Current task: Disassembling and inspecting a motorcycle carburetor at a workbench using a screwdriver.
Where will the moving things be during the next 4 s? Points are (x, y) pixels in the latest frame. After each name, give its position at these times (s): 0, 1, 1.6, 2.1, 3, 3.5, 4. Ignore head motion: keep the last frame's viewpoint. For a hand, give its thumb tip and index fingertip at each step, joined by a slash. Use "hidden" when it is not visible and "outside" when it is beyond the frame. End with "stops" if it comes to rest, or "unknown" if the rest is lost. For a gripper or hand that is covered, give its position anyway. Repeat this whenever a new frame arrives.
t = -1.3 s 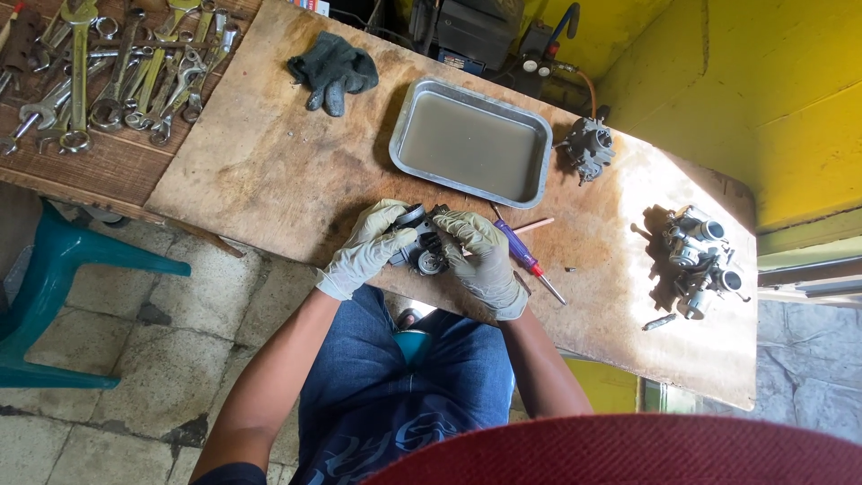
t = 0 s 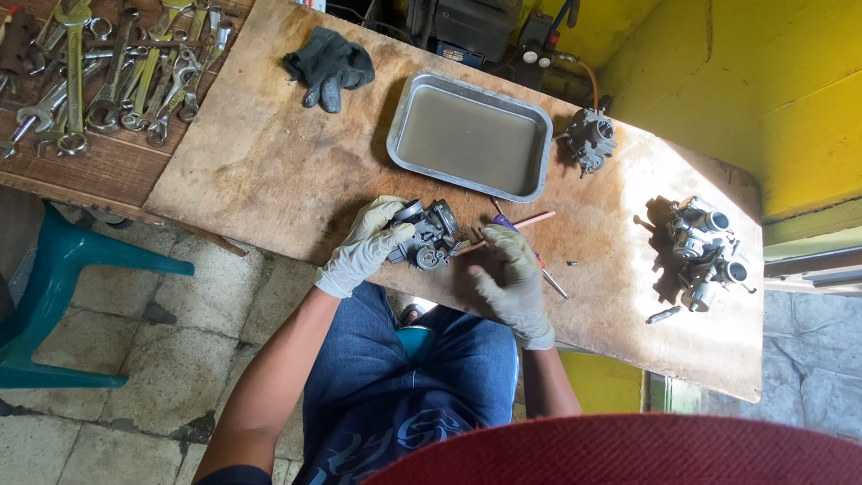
purple-handled screwdriver: (533, 256) (563, 236) (490, 268) (478, 264) (472, 260) (448, 250) (418, 256)
left hand: (425, 232)/(417, 207) (424, 233)/(418, 207) (421, 230)/(417, 209) (421, 229)/(417, 210) (409, 224)/(416, 209) stops
right hand: (456, 265)/(475, 229) (555, 242)/(611, 206) (471, 270)/(556, 269) (463, 266)/(537, 272) (451, 260)/(519, 261) (453, 258)/(475, 239) (427, 272)/(426, 247)

